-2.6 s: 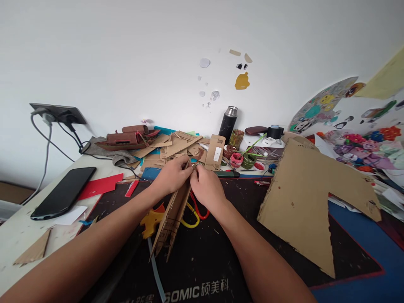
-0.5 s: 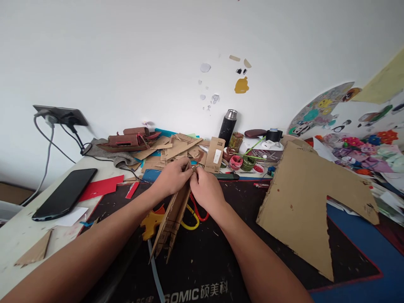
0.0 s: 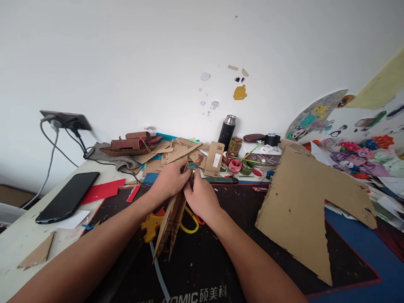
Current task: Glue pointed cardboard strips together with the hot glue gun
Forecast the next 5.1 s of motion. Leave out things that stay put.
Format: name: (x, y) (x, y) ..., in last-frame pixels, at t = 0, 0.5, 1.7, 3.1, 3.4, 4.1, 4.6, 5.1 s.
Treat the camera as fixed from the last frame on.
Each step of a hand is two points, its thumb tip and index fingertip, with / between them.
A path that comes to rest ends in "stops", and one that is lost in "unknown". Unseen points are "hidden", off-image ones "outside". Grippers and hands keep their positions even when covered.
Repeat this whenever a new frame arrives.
pointed cardboard strip assembly (boat hull): (173, 214) (176, 213) (180, 207) (172, 199) (180, 191) (185, 186) (179, 188) (179, 189)
left hand: (188, 170)/(186, 174) (189, 166)/(183, 172) (188, 161)/(191, 166) unknown
right hand: (187, 181)/(189, 180) (187, 182)/(187, 179) (186, 179)/(188, 182) (174, 186)/(175, 190) (182, 180)/(181, 184) (187, 175)/(186, 180) (181, 177)/(182, 181) (186, 173)/(192, 184)

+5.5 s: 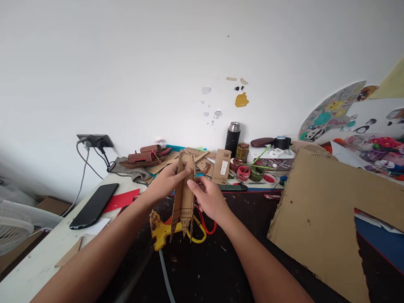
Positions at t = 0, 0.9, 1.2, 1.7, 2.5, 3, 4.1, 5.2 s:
pointed cardboard strip assembly (boat hull): (184, 196) (176, 205) (174, 205) (168, 212) (160, 189) (150, 179) (147, 175) (149, 204)
yellow hot glue gun: (160, 232) (160, 232) (160, 232) (160, 232) (160, 232) (156, 232) (197, 178) (203, 179)
left hand: (192, 168)/(192, 168) (191, 170)/(189, 178) (189, 170)/(191, 177) (188, 174)/(191, 181) (171, 158)/(179, 156) (156, 153)/(165, 150) (151, 147)/(158, 147) (169, 183)/(171, 183)
right hand: (188, 179)/(193, 189) (193, 175)/(195, 189) (192, 175)/(194, 189) (191, 178)/(194, 190) (178, 191)/(183, 199) (160, 239)/(166, 219) (191, 180)/(193, 185) (198, 180)/(198, 196)

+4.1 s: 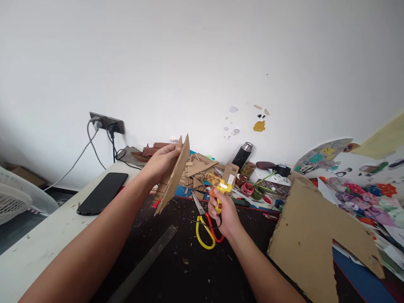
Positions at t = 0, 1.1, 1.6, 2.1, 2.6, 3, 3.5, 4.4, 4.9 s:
pointed cardboard strip assembly (boat hull): (173, 175) (169, 204) (170, 208) stops
yellow hot glue gun: (222, 189) (219, 187) (215, 191) (216, 193) stops
left hand: (184, 151)/(187, 151) (189, 186)/(186, 186) (189, 189)/(191, 187) (191, 189)/(193, 188) (190, 190)/(193, 190) (190, 190)/(193, 192) stops
right hand: (213, 188)/(210, 193) (215, 189)/(209, 203) (211, 193)/(207, 209) (210, 197)/(211, 217) (210, 196)/(214, 219) (211, 196)/(216, 220) stops

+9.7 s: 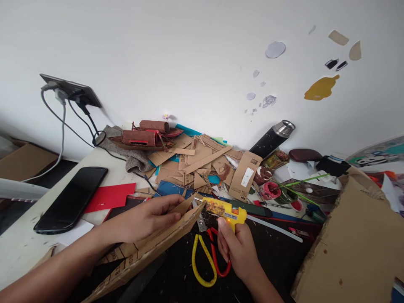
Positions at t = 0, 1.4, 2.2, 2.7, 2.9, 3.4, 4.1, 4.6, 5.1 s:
right hand: (218, 216)/(226, 252) (220, 216)/(227, 250) (220, 214)/(227, 250) (221, 214)/(227, 250) (221, 214)/(227, 250) (221, 211)/(222, 238) (216, 217)/(225, 250) stops

